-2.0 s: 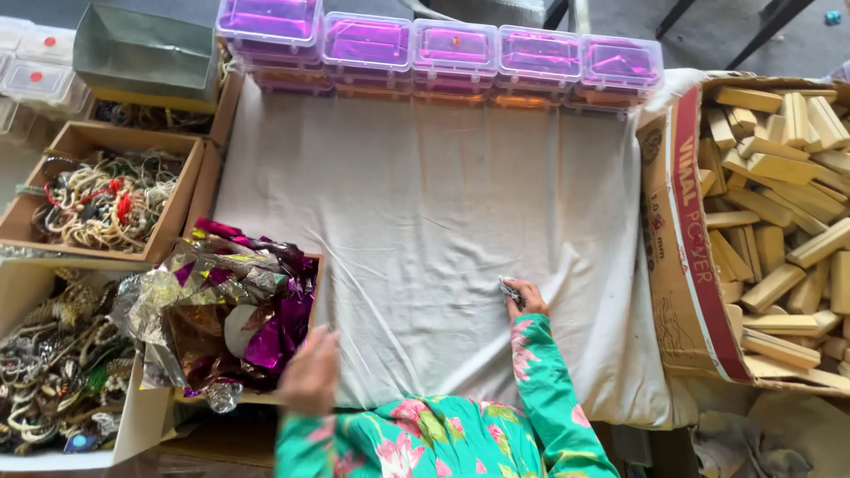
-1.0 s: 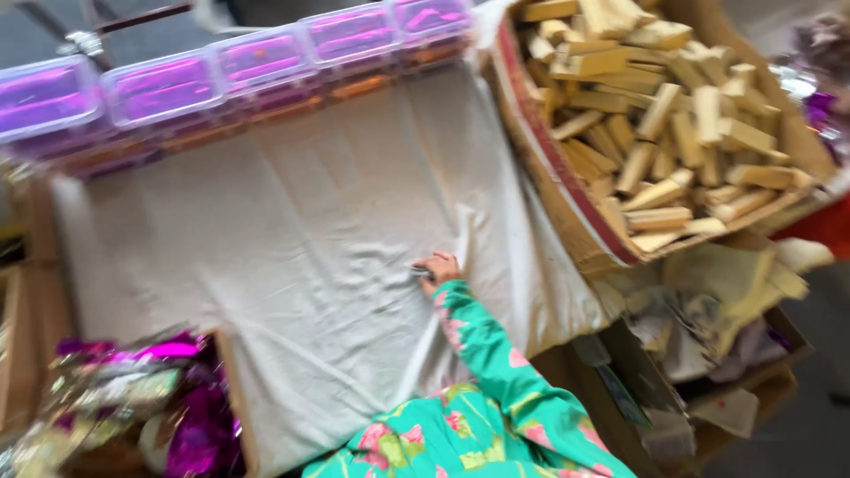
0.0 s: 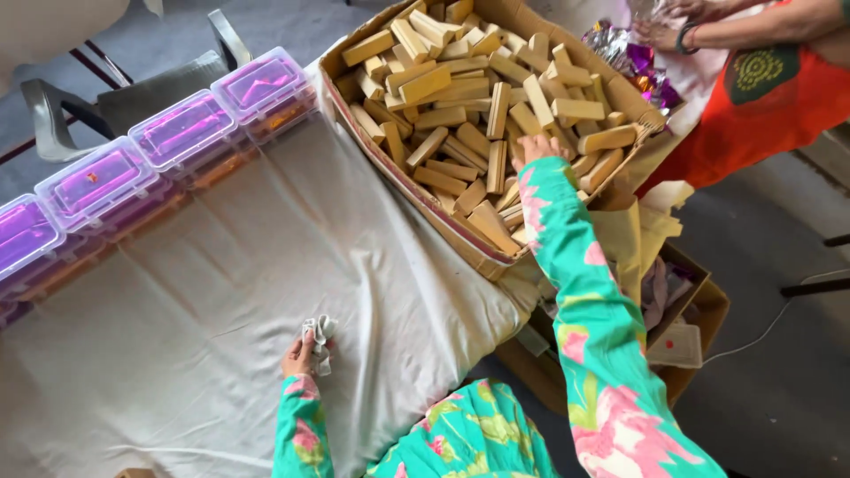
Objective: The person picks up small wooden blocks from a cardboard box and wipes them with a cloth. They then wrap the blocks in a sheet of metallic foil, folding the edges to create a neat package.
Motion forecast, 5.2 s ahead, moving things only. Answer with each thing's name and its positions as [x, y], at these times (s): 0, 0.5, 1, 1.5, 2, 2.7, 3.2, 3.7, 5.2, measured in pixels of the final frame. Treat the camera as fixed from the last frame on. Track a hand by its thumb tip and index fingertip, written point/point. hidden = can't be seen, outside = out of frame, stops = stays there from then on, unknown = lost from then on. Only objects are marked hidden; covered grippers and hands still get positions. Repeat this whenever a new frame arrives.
small white wiping cloth: [319, 340] [320, 341] [319, 345] [321, 341] [329, 338] [337, 333] [340, 336] [336, 338] [344, 317]
grooved wooden block: hidden hidden hidden hidden hidden hidden [528, 189] [520, 192] [298, 338]
grooved wooden block: hidden hidden hidden hidden [513, 157] [519, 208] [527, 210] [492, 206] [260, 347]
left hand: [312, 330]/[320, 328] [309, 333]/[316, 331] [307, 337]/[316, 335] [305, 336]/[315, 334] [315, 334]/[322, 330] [329, 331]/[336, 330] [331, 335]/[336, 330] [325, 340]/[334, 339] [301, 365]/[280, 354]
right hand: [512, 170]/[519, 146] [498, 166]/[513, 142] [497, 190]/[496, 172] [486, 193]/[473, 149] [519, 171]/[517, 145] [523, 225]/[511, 200] [534, 231]/[519, 205] [466, 208]/[471, 205] [359, 322]/[338, 319]

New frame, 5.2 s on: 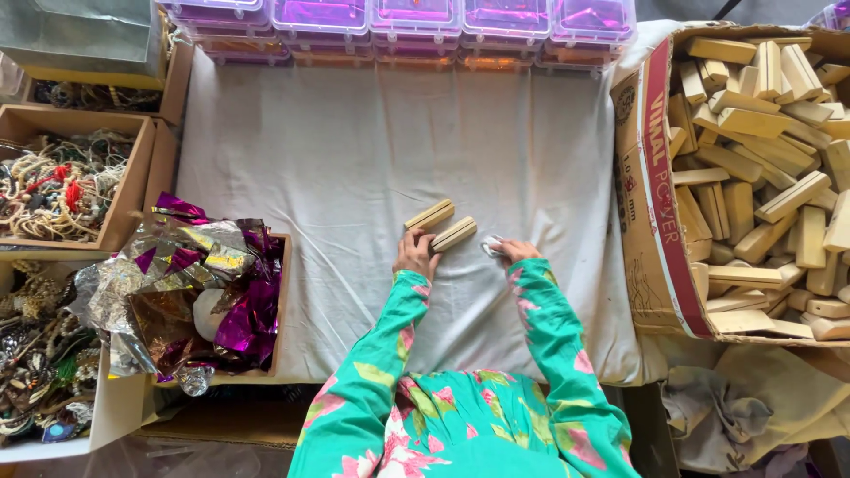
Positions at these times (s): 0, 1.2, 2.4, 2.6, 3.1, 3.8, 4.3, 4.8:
small white wiping cloth: [493, 247] [443, 244] [443, 247] [470, 220] [464, 225] [447, 245] [461, 234] [444, 243]
right hand: [501, 260]/[489, 245] [458, 256]/[439, 245] [459, 255]/[441, 243] [475, 239]/[458, 224] [468, 242]/[452, 230] [465, 256]/[447, 241] [470, 249]/[453, 234] [464, 254]/[448, 237]

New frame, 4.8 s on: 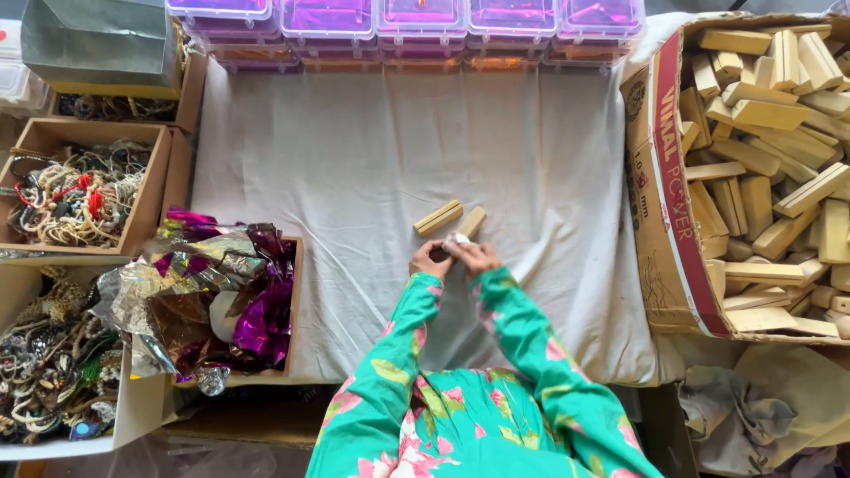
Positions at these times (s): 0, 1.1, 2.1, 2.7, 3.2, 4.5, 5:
small white wiping cloth: [456, 243] [465, 233] [473, 224] [477, 216] stops
right hand: [476, 254]/[459, 237] [478, 242]/[461, 231] [478, 241]/[461, 228] [479, 234]/[464, 220] [483, 230]/[469, 216] [483, 236]/[467, 222] [489, 235]/[471, 220]

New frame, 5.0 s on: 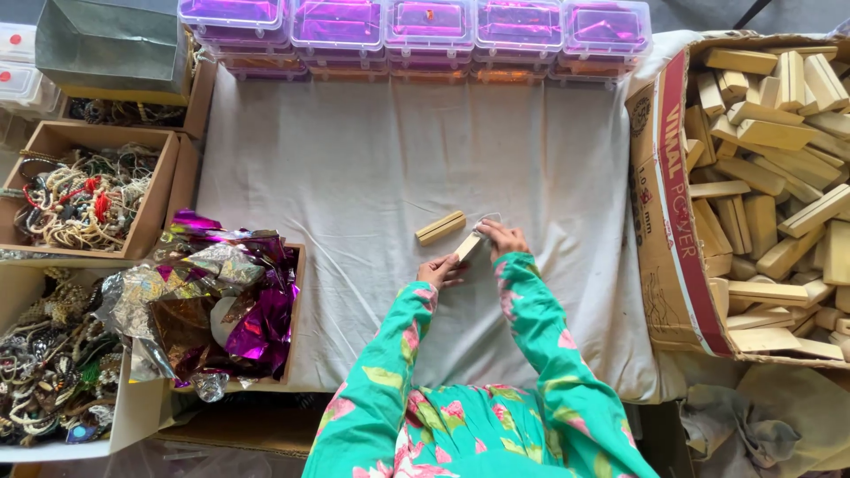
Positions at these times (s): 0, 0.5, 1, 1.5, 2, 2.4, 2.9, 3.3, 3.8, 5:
small white wiping cloth: [486, 224] [485, 226] [485, 226] [485, 234] [484, 234] [483, 254] [493, 236] [495, 234] [497, 233] [473, 252]
left hand: [454, 255]/[461, 254] [454, 255]/[461, 254] [455, 255]/[461, 254] [457, 257]/[462, 256] [457, 257]/[462, 255] [464, 264]/[465, 253] [471, 273]/[464, 257] stops
right hand: [492, 243]/[475, 228] [490, 240]/[474, 228] [492, 243]/[475, 228] [488, 249]/[473, 234] [491, 249]/[475, 235] [490, 267]/[474, 254] [498, 255]/[483, 237] [501, 253]/[485, 236] [501, 251]/[487, 233] [490, 266]/[471, 249]

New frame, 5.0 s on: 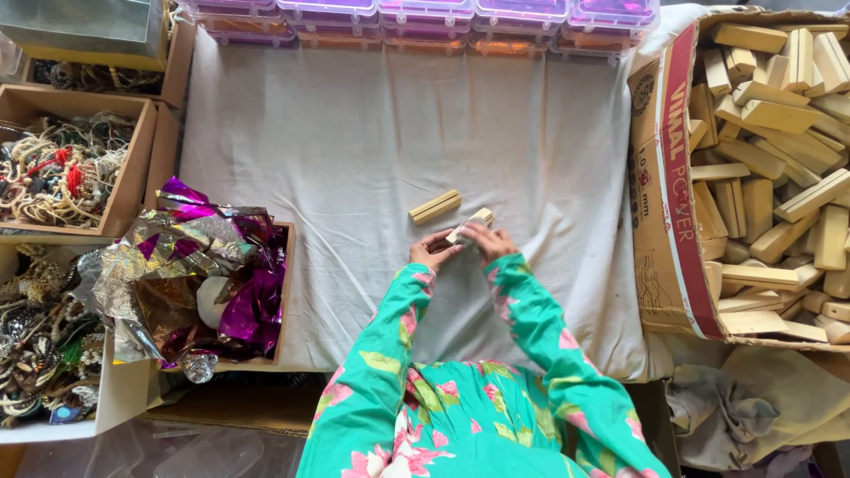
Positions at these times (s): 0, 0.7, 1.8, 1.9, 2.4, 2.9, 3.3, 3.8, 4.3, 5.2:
small white wiping cloth: [465, 231] [468, 225] [494, 210] [488, 213] [463, 234] [463, 236] [471, 229] [462, 237] [459, 235] [478, 211]
left hand: [459, 249]/[453, 232] [459, 251]/[453, 234] [459, 236]/[452, 228] [457, 231]/[456, 234] [447, 230]/[457, 238] stops
right hand: [482, 245]/[462, 228] [476, 241]/[461, 225] [496, 219]/[484, 203] [488, 229]/[474, 211] [477, 244]/[460, 223] [478, 251]/[458, 230] [486, 251]/[468, 227] [478, 253]/[459, 233] [476, 249]/[457, 229] [483, 224]/[467, 207]

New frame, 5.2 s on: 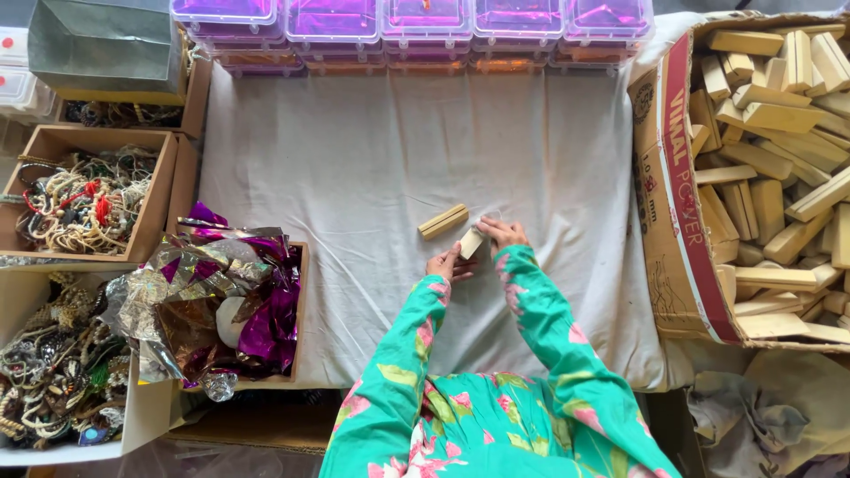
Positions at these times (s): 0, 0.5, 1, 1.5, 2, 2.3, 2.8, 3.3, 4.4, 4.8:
small white wiping cloth: [486, 223] [484, 215] [486, 220] [498, 223] [480, 231] [489, 221] [479, 224] [477, 218] [467, 243] [482, 214]
left hand: [457, 242]/[467, 250] [448, 242]/[466, 254] [454, 242]/[465, 252] [465, 253]/[467, 252] [469, 260]/[468, 253] [469, 260]/[466, 252] [469, 260]/[466, 252] [469, 258]/[465, 250] [466, 257]/[464, 248] [462, 247]/[467, 250]
right hand: [492, 236]/[475, 220] [488, 236]/[470, 219] [492, 237]/[474, 223] [502, 242]/[487, 224] [487, 245]/[471, 230] [496, 242]/[477, 226] [488, 240]/[470, 225] [482, 236]/[466, 219] [474, 253]/[460, 236] [488, 233]/[472, 215]

